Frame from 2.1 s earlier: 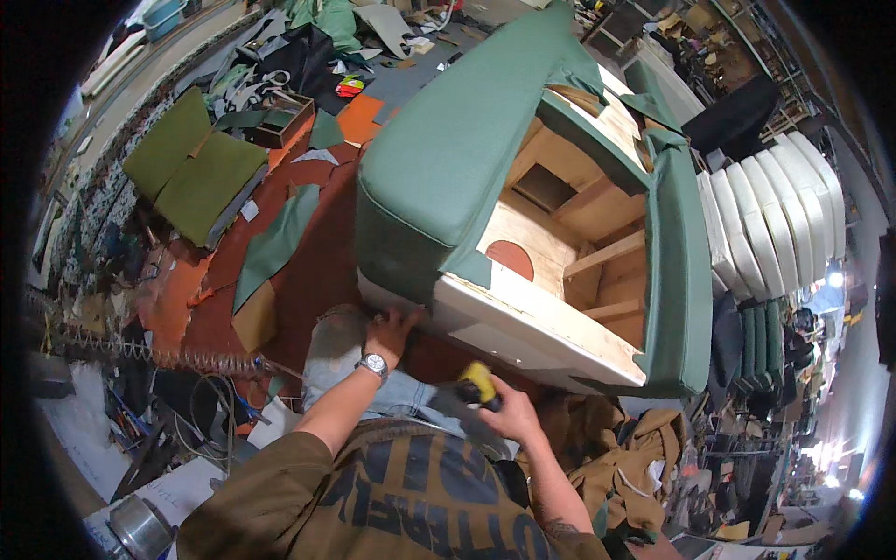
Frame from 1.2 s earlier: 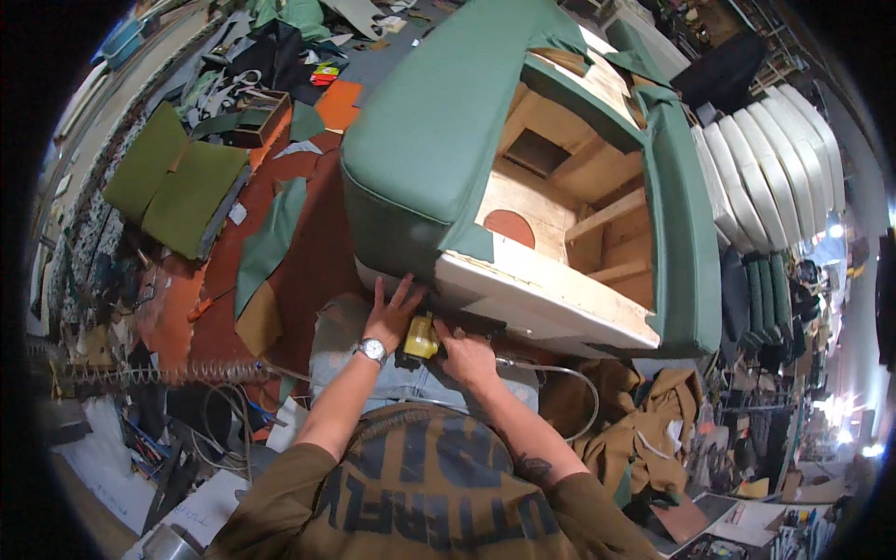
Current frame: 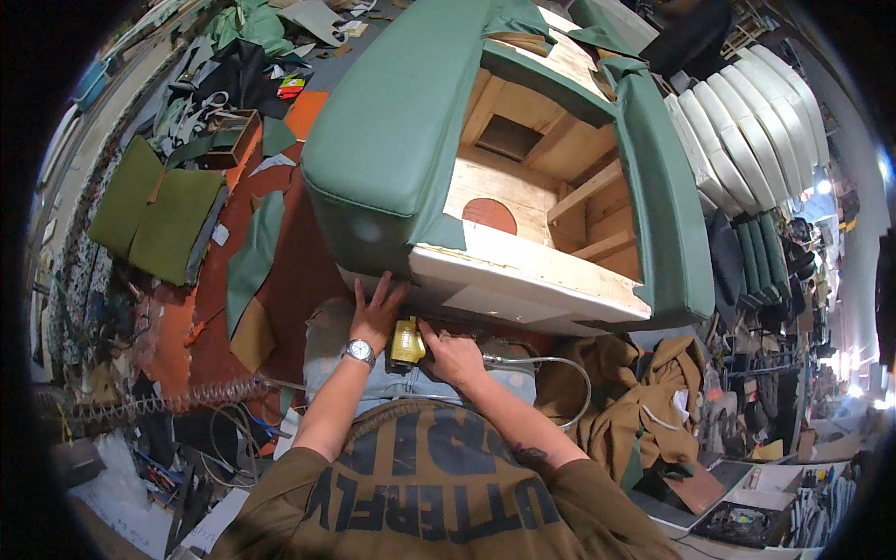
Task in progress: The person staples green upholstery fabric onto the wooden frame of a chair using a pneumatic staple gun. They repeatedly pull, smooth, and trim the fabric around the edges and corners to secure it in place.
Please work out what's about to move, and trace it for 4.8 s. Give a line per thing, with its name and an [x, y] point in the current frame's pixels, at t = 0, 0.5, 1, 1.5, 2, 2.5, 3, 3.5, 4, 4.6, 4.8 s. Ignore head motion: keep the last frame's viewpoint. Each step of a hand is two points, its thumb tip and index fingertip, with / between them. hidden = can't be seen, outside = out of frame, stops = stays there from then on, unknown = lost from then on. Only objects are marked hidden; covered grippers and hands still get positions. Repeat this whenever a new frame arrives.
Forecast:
yellow pneumatic staple gun: [409, 343] [414, 328] [416, 328] [420, 332] [412, 330] [414, 324] stops
grey coiled air hose: [582, 374] [582, 374] [578, 378] [575, 375] [564, 371] [562, 374] [550, 372] [548, 369] [547, 368] [540, 371] [538, 371]
left hand: [392, 314]/[404, 287] [394, 316]/[406, 291] [391, 319]/[404, 294] [391, 317]/[404, 293] [390, 314]/[407, 294] [367, 302]/[393, 280] [369, 299]/[397, 279] [366, 281]/[399, 265] [372, 285]/[408, 263] [371, 288]/[408, 269] [367, 294]/[398, 269]
right hand: [430, 358]/[421, 319] [429, 353]/[430, 311] [430, 351]/[435, 312] [435, 353]/[441, 313] [422, 348]/[431, 305] stops

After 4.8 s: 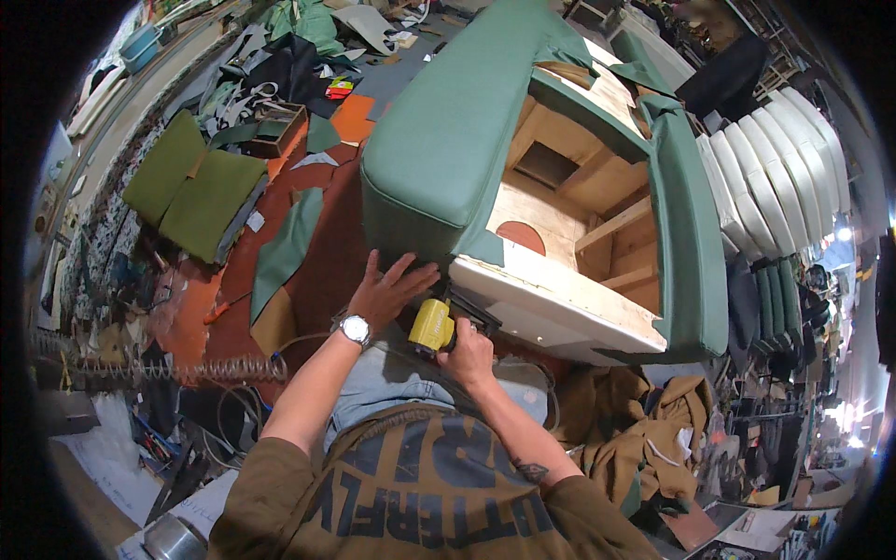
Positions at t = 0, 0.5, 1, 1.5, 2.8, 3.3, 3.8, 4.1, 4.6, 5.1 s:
yellow pneumatic staple gun: [435, 325] [535, 374] hidden hidden [365, 294] [469, 361] [468, 369] [381, 313] [117, 216] hidden
grey coiled air hose: [552, 389] hidden hidden hidden hidden [569, 475] [551, 472] [593, 452] hidden hidden
left hand: [397, 293]/[432, 273] [395, 316]/[380, 301] [382, 202]/[399, 191] [394, 237]/[401, 230] [418, 325]/[443, 324] [528, 371]/[529, 384] [524, 382]/[528, 376] [432, 330]/[460, 328] [134, 213]/[125, 204] [234, 289]/[222, 282]
right hand: [439, 351]/[456, 314] [533, 395]/[543, 367] [567, 395]/[575, 399] [553, 386]/[560, 390] [454, 398]/[462, 353] [541, 475]/[564, 423] [534, 480]/[533, 488] [595, 400]/[595, 388] [546, 332]/[548, 321] [595, 259]/[592, 263]

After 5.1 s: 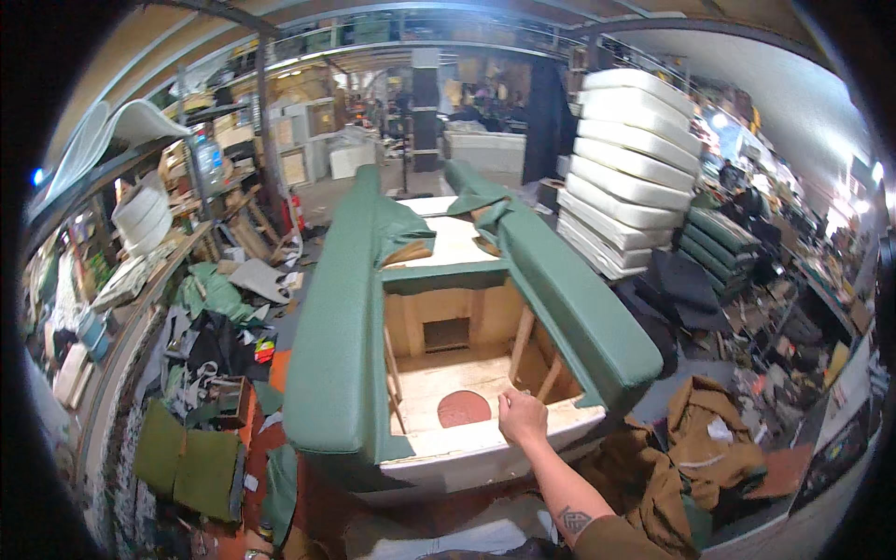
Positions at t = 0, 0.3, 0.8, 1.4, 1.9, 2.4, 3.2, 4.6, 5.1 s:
left hand: [259, 541]/[247, 537] [313, 523]/[322, 526] outside [490, 485]/[501, 437] [450, 435]/[436, 439] [447, 437]/[435, 438] [446, 436]/[435, 437] [436, 432]/[426, 433] [441, 432]/[433, 435]

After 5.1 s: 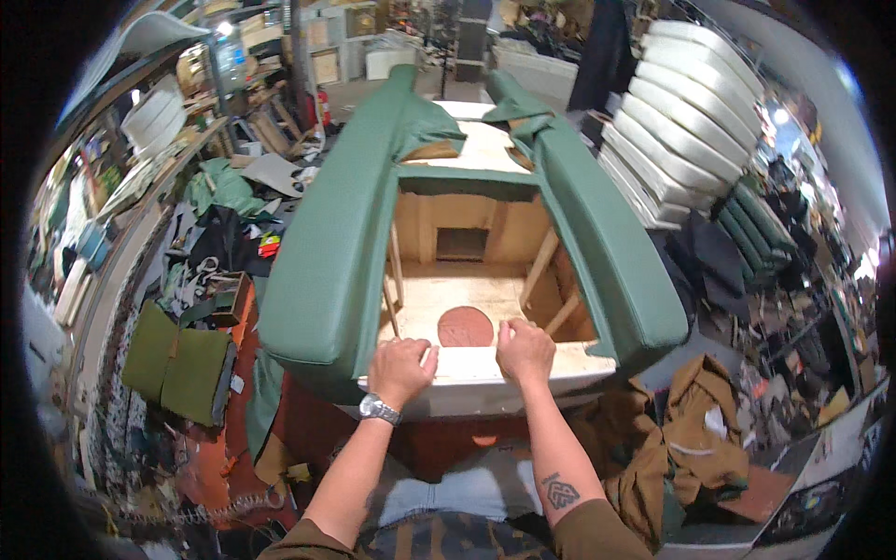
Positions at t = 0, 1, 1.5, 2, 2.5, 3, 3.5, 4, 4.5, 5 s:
left hand: [434, 350]/[426, 353] [436, 352]/[426, 356] [438, 351]/[429, 355] [435, 354]/[432, 353] [334, 475]/[304, 463] [337, 450]/[297, 455] [339, 453]/[299, 462] [332, 448]/[293, 455] [358, 450]/[345, 435] [392, 449]/[388, 426]
right hand: [505, 324]/[510, 328] [508, 324]/[514, 330] [509, 325]/[515, 328] [511, 323]/[516, 328] [523, 325]/[532, 333] [549, 322]/[570, 336] [575, 330]/[588, 344] [568, 329]/[587, 337] [520, 326]/[529, 337] [495, 323]/[500, 331]

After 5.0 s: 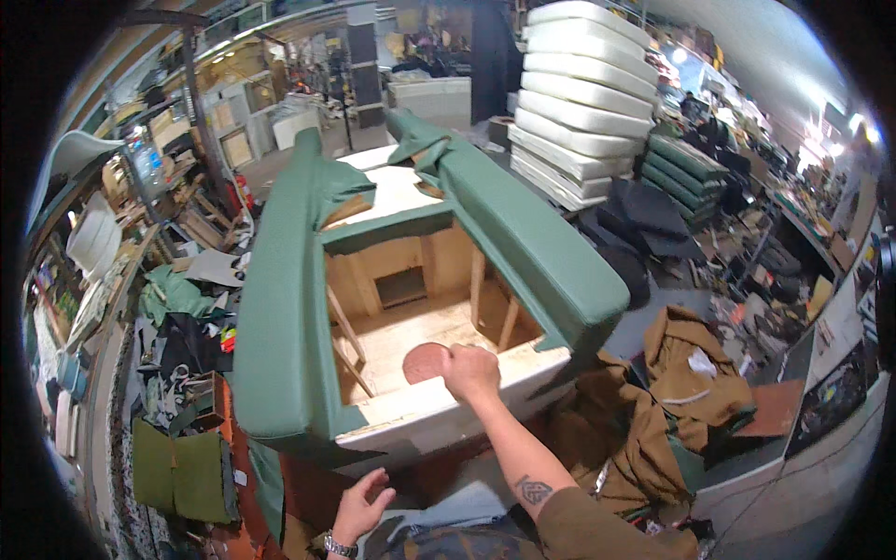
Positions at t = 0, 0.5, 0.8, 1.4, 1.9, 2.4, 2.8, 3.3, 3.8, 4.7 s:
left hand: [392, 494]/[381, 475] [429, 490]/[419, 471] [410, 542]/[389, 528] [391, 529]/[367, 527] [402, 446]/[396, 430] [415, 374]/[400, 367] [395, 360]/[390, 366] [394, 360]/[386, 363] [400, 367]/[390, 369] [409, 371]/[394, 382]
right hand: [444, 351]/[453, 357] [447, 352]/[455, 358] [457, 349]/[462, 349] [458, 346]/[471, 351] [451, 357]/[449, 360] [547, 545]/[543, 556] outside [566, 553]/[568, 555] [563, 559]/[577, 559] [554, 556]/[562, 554]

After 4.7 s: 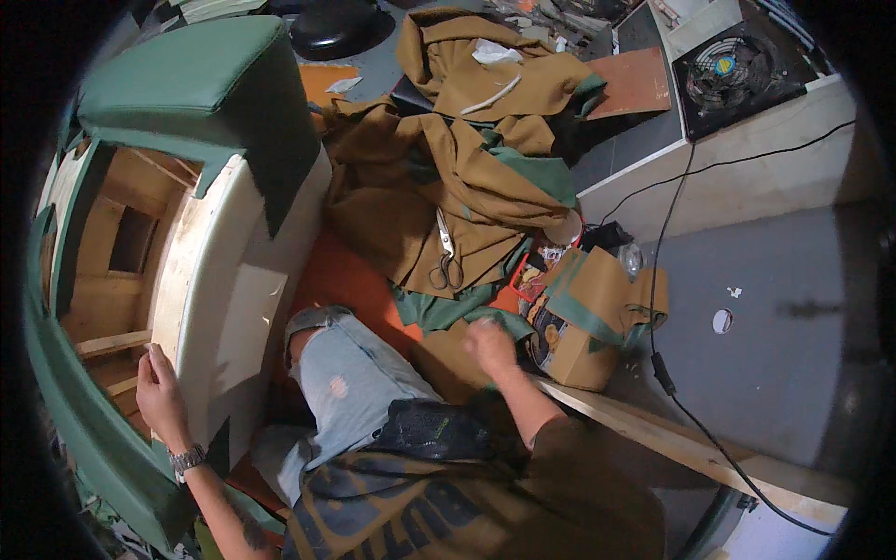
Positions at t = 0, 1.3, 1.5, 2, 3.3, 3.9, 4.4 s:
green upholstery piece with brown backing: [455, 358] [447, 358] [477, 286] hidden [183, 555] [167, 508] [138, 394]
left hand: [152, 346]/[163, 361] [185, 345]/[180, 348] [182, 341]/[177, 344] [157, 356]/[154, 346] [219, 451]/[214, 430] [152, 511]/[154, 489] [125, 463]/[129, 460]
right hand: [470, 346]/[475, 337] [478, 358]/[487, 355] [578, 245]/[578, 253] [219, 462]/[164, 283] [254, 458]/[267, 459] [201, 373]/[192, 360] [231, 177]/[257, 125]

